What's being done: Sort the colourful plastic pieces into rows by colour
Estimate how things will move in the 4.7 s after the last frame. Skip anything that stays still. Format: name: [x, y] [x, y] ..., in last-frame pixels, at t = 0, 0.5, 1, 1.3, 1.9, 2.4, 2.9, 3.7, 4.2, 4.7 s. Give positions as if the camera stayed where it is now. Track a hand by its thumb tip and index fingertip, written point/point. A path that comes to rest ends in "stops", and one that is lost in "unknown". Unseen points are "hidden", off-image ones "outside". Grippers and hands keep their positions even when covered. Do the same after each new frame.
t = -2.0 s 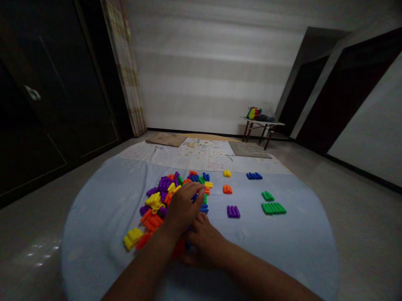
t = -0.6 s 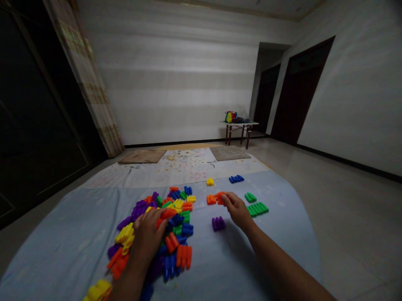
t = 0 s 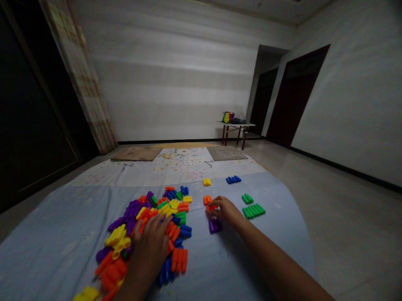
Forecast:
blue two-tube piece: [185, 232] [185, 232] [185, 232] [185, 232] [185, 232] [185, 232] [185, 232] [185, 232] [187, 232] [193, 238]
left hand: [162, 234]/[171, 219] [161, 233]/[170, 221] [159, 233]/[168, 221] [158, 232]/[167, 221] [158, 232]/[167, 220] [159, 230]/[167, 220] [160, 230]/[167, 221] [161, 231]/[169, 222] [156, 227]/[160, 219] [140, 225]/[144, 218]
right hand: [212, 211]/[208, 207] [210, 200]/[210, 194] [207, 200]/[209, 193] [212, 214]/[212, 207] [216, 216]/[216, 209] [215, 232]/[214, 220] [222, 216]/[221, 209] [225, 211]/[221, 206] [187, 241]/[183, 228] [205, 240]/[188, 234]

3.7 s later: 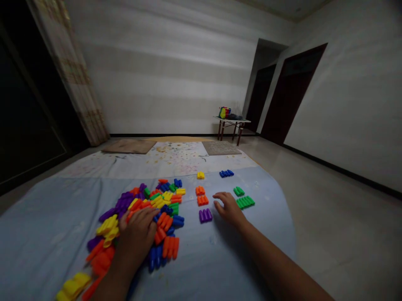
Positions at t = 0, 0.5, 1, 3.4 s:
blue two-tube piece: [178, 222] [178, 222] [184, 228] [219, 192]
left hand: [152, 221]/[160, 213] [146, 217]/[151, 210] [130, 216]/[134, 210] [123, 235]/[138, 224]
right hand: [216, 203]/[212, 198] [178, 231]/[174, 219] [195, 230]/[179, 224] [217, 195]/[218, 189]

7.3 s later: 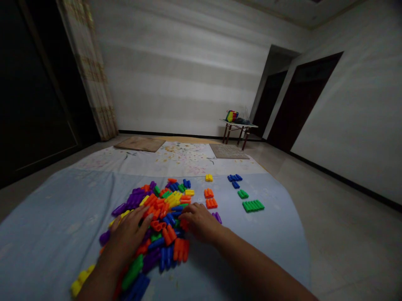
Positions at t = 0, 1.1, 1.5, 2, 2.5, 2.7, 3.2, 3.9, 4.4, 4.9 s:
orange three-tube piece: [185, 222] [221, 202] stops
orange three-tube piece: [181, 250] [181, 250] [181, 250] [182, 252] [191, 251] [192, 252] [227, 196] [229, 202] stops
orange two-tube piece: [169, 234] [169, 234] [169, 234] [169, 234] [169, 234] [169, 234] [169, 234] [169, 234] [168, 236] [181, 227]
right hand: [187, 226]/[178, 220] [225, 201]/[224, 199] [209, 213]/[205, 208] [184, 263]/[175, 240] [191, 264]/[186, 245] [193, 269]/[184, 246] [229, 203]/[222, 192] [228, 202]/[222, 194] [173, 232]/[172, 225] [186, 224]/[184, 217]

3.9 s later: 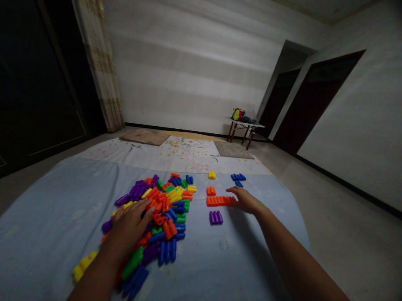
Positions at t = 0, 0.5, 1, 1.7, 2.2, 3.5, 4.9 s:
orange two-tube piece: [170, 229] [168, 230] [181, 222] [178, 224] [221, 189] [218, 191] [218, 191]
heap of colourful plastic pieces: [152, 219] [152, 219] [152, 219] [152, 219] [152, 219] [152, 221] [159, 206]
left hand: [151, 210]/[152, 203] [151, 210]/[152, 203] [152, 209]/[152, 203] [152, 210]/[152, 203] [152, 210]/[153, 203] [140, 207]/[138, 198] [171, 221]/[160, 196]
right hand: [230, 201]/[224, 192] [173, 227]/[173, 219] [187, 220]/[185, 213] [178, 228]/[178, 220] [221, 187]/[223, 187] [218, 206]/[214, 204] [214, 210]/[210, 210]

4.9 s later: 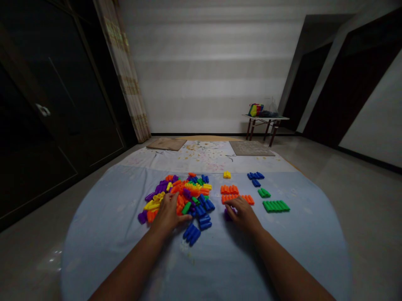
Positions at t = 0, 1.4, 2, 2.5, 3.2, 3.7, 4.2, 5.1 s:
orange two-tube piece: hidden hidden [186, 231] [193, 221] [238, 185] [242, 188] stops
green three-tube piece: hidden hidden hidden [168, 206] [184, 198] [185, 198] [185, 198] [205, 207]
left hand: [189, 215]/[179, 194] [168, 193]/[174, 192] [161, 196]/[165, 194] [179, 200]/[181, 200] [184, 201]/[184, 197] [184, 203]/[183, 197] [184, 201]/[184, 195] [186, 204]/[186, 198]
right hand: [228, 207]/[224, 206] [173, 231]/[172, 225] [189, 238]/[182, 225] [198, 228]/[189, 215] [242, 192]/[235, 180] [246, 193]/[239, 184] [233, 189]/[226, 183] [212, 207]/[209, 198]

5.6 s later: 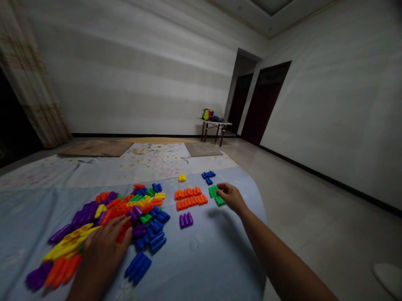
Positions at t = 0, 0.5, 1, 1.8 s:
green three-tube piece: [220, 198] [238, 193] [235, 197] [235, 197]
left hand: [131, 230]/[130, 220] [129, 232]/[130, 221] [130, 232]/[130, 220] [141, 236]/[142, 232]
right hand: [218, 191]/[216, 188] [240, 191]/[237, 189] [232, 189]/[230, 185] [199, 214]/[196, 212]

